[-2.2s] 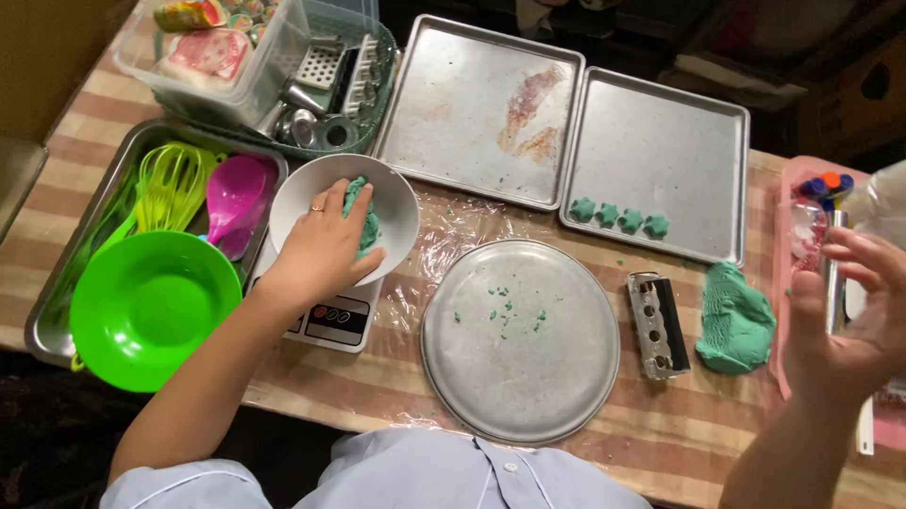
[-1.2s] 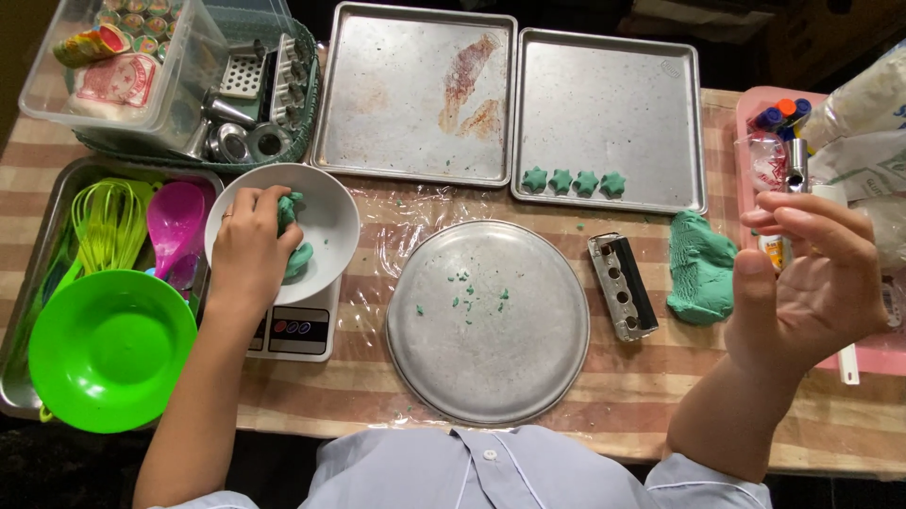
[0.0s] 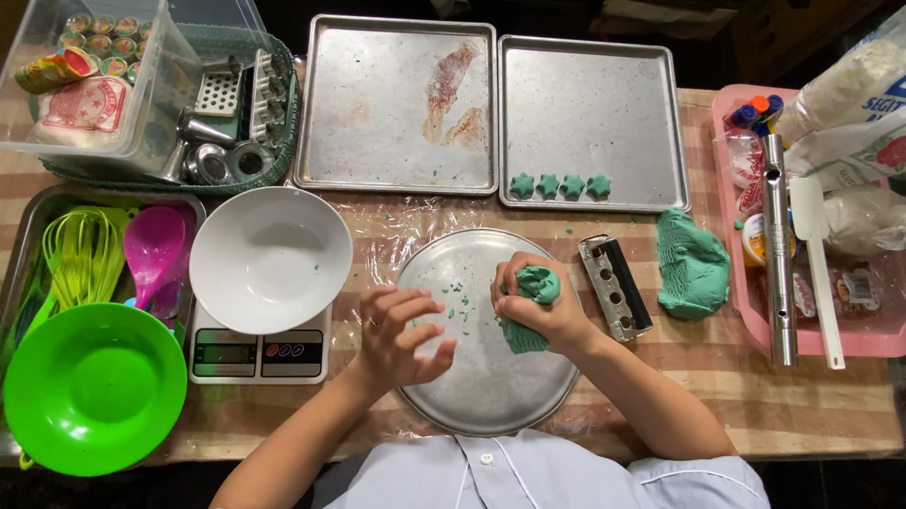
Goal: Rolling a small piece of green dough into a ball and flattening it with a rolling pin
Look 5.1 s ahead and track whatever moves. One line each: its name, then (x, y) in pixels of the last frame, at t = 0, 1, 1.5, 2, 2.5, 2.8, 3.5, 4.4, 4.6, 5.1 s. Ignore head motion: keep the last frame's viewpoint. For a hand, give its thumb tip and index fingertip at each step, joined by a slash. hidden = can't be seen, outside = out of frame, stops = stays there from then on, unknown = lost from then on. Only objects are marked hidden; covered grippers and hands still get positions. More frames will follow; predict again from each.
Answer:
small piece of green dough: (531, 305) (485, 310) (522, 336) (484, 321) (455, 309) (473, 326) (515, 306) (518, 310) (498, 295) (473, 298)
left hand: (456, 346)/(439, 330) (542, 390)/(552, 330) (482, 365)/(484, 317) (469, 378)/(445, 280) (464, 368)/(432, 266) (464, 370)/(432, 265) (476, 348)/(468, 287) (416, 326)/(413, 299) (428, 376)/(413, 276) (425, 380)/(414, 276)
right hand: (490, 302)/(509, 298) (495, 275)/(458, 297) (476, 350)/(504, 341) (433, 321)/(418, 275) (427, 318)/(441, 278) (449, 322)/(465, 326) (531, 277)/(501, 260) (504, 321)/(508, 299) (480, 300)/(487, 283) (448, 304)/(455, 292)

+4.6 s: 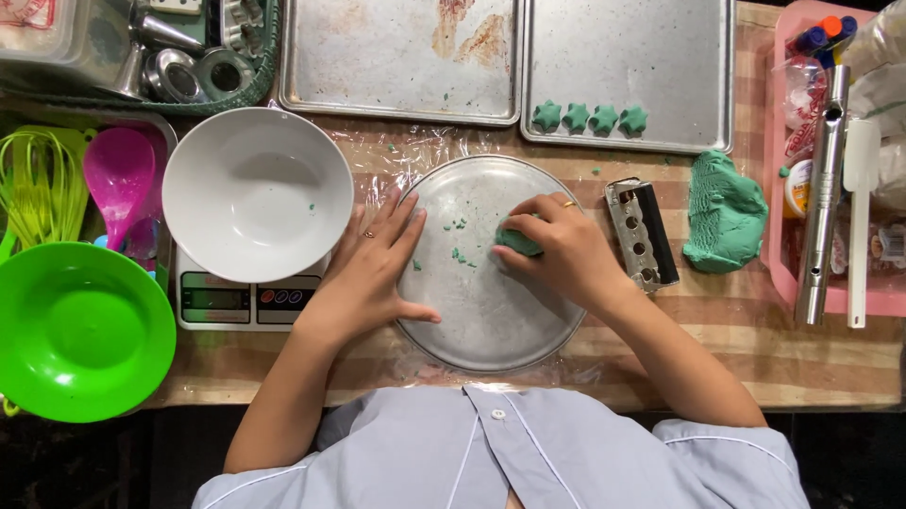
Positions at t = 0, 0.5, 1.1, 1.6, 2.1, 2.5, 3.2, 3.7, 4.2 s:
small piece of green dough: (520, 242) (493, 245) (460, 224) (541, 228) (560, 230) stops
left hand: (439, 326)/(424, 217) (435, 329)/(425, 217) (433, 331)/(416, 216) (417, 283)/(417, 264) (435, 247)/(442, 232) (454, 295)/(458, 275) (465, 317)/(482, 280) (470, 287)/(475, 289) (448, 302)/(463, 295)
right hand: (499, 246)/(508, 228) (465, 251)/(472, 238) (445, 224)/(454, 214) (528, 219)/(521, 213) (569, 209)/(556, 210) stops

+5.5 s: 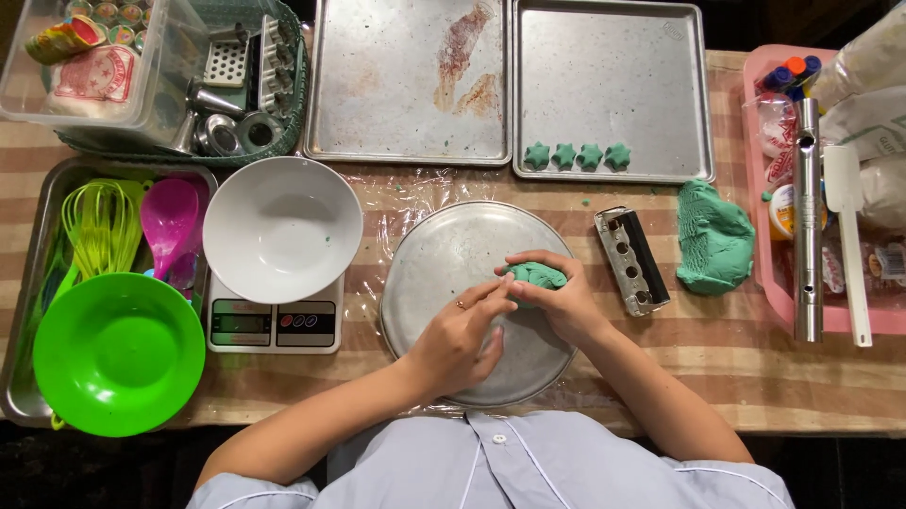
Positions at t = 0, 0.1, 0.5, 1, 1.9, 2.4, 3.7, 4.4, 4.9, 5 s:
small piece of green dough: (537, 277) (540, 281) (498, 299) (462, 313) (518, 314) hidden (456, 292) (523, 285) (458, 297) (463, 313)
left hand: (501, 326)/(515, 306) (493, 334)/(501, 312) (478, 298)/(486, 251) (475, 249)/(469, 291) (546, 360)/(540, 299) (521, 349)/(491, 354) (459, 275)/(466, 272) (543, 362)/(556, 326) (485, 292)/(466, 291) (496, 316)/(478, 307)
right hand: (496, 295)/(498, 265) (497, 298)/(502, 270) (475, 342)/(477, 276) (532, 301)/(554, 236) (519, 270)/(510, 295) (528, 272)/(461, 269) (563, 259)/(481, 249) (582, 247)/(520, 248) (557, 260)/(466, 278) (552, 258)/(478, 267)

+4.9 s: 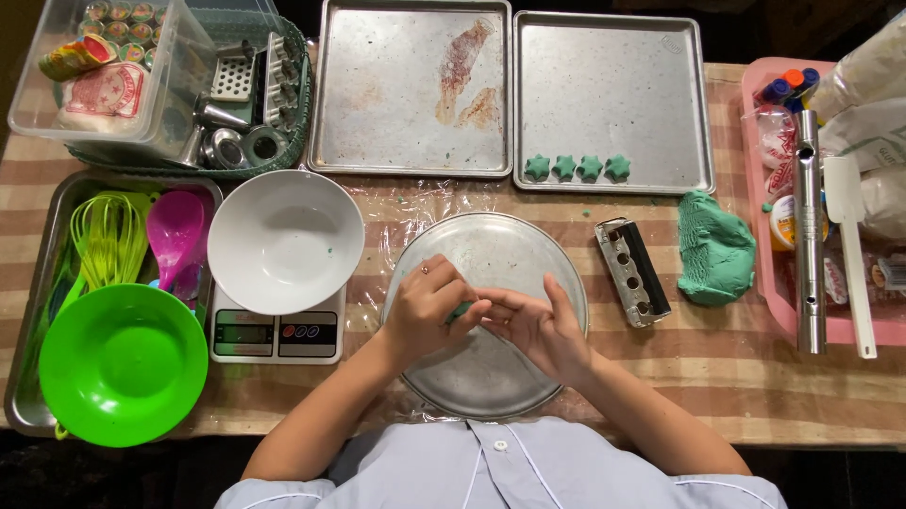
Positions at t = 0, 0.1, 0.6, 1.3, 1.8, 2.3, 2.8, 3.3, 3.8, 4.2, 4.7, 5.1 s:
small piece of green dough: (460, 310) (465, 326) (550, 347) (486, 355) (535, 356) (486, 332) (495, 381) (496, 365) (513, 323) (515, 338) (500, 315) (512, 325)
left hand: (487, 304)/(468, 303) (497, 329)/(480, 319) (533, 411)/(523, 335) (512, 348)/(489, 342) (501, 366)/(483, 296) (516, 357)/(500, 319) (450, 296)/(503, 293) (489, 336)/(535, 326) (472, 306)/(508, 279) (479, 319)/(516, 276) (536, 347)/(523, 291) (504, 324)/(520, 274)
right hand: (558, 273)/(468, 290) (554, 271)/(480, 279) (543, 318)/(542, 330) (555, 308)/(484, 289) (510, 328)/(521, 349) (565, 292)/(475, 287) (467, 440)/(460, 367) (471, 443)/(478, 338) (502, 376)/(505, 306) (496, 388)/(492, 307) (570, 413)/(568, 301) (494, 361)/(493, 288)

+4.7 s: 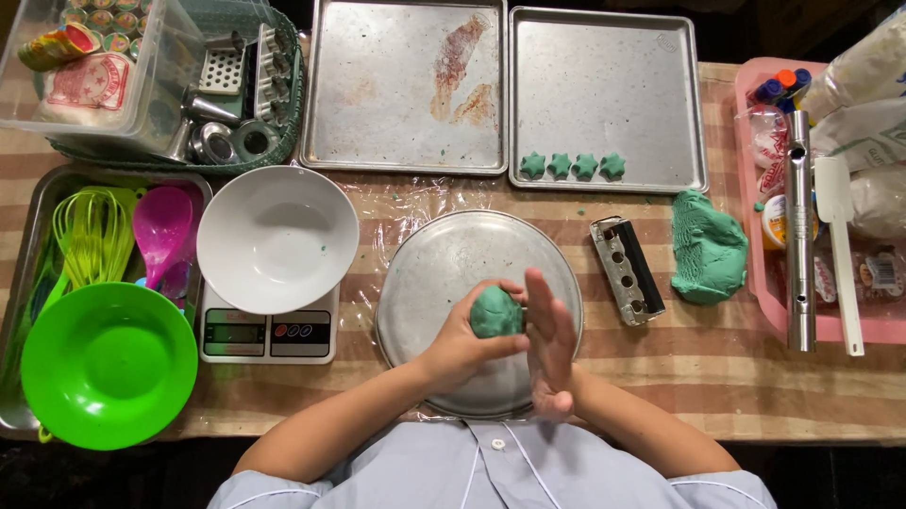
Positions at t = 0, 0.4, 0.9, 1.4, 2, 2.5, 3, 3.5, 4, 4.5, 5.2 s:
small piece of green dough: (495, 314) (507, 324) (492, 360) (472, 317) (553, 298) (497, 317) (569, 346) (497, 416) (513, 368) (527, 325) (478, 304)
left hand: (531, 346)/(518, 290) (500, 323)/(515, 272) (484, 297)/(535, 277) (442, 260)/(478, 272) (479, 316)/(523, 274) (504, 303)/(514, 283) (500, 325)/(533, 293) (513, 370)/(533, 358) (501, 384)/(490, 376) (493, 353)/(490, 294) (437, 382)/(436, 254)
right hand: (566, 412)/(564, 300) (490, 360)/(489, 287) (499, 406)/(461, 339) (465, 396)/(459, 337) (517, 312)/(539, 262) (476, 357)/(497, 289) (580, 343)/(547, 337) (491, 409)/(502, 365) (541, 319)/(479, 320) (490, 328)/(499, 318) (489, 337)/(459, 319)

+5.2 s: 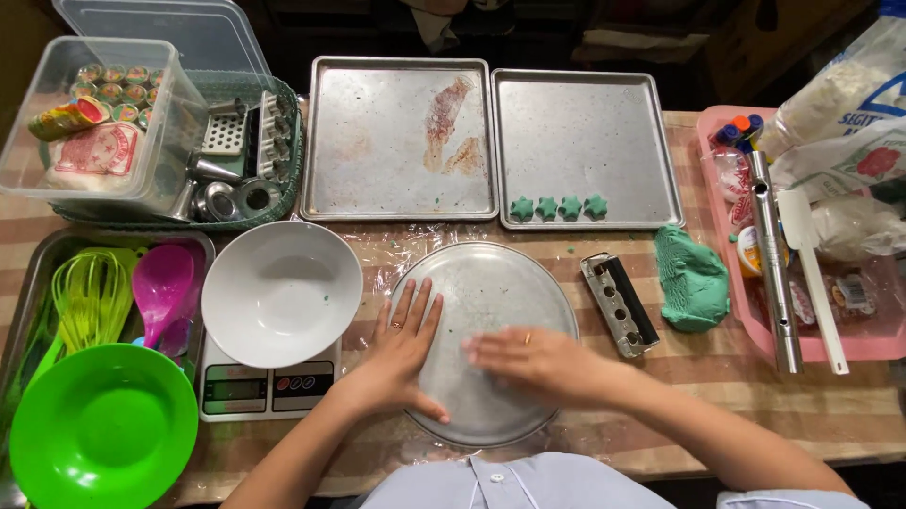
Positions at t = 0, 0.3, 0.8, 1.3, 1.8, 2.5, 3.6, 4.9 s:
small piece of green dough: (488, 344) (467, 336) (485, 315) (507, 315) (506, 342) (490, 327) (490, 342) (485, 349)
right hand: (499, 376)/(469, 360) (441, 306)/(440, 243) (443, 299)/(450, 255) (499, 292)/(499, 293) (495, 342)/(489, 330) (463, 305)/(470, 306) (493, 333)/(477, 316) (465, 330)/(474, 325)

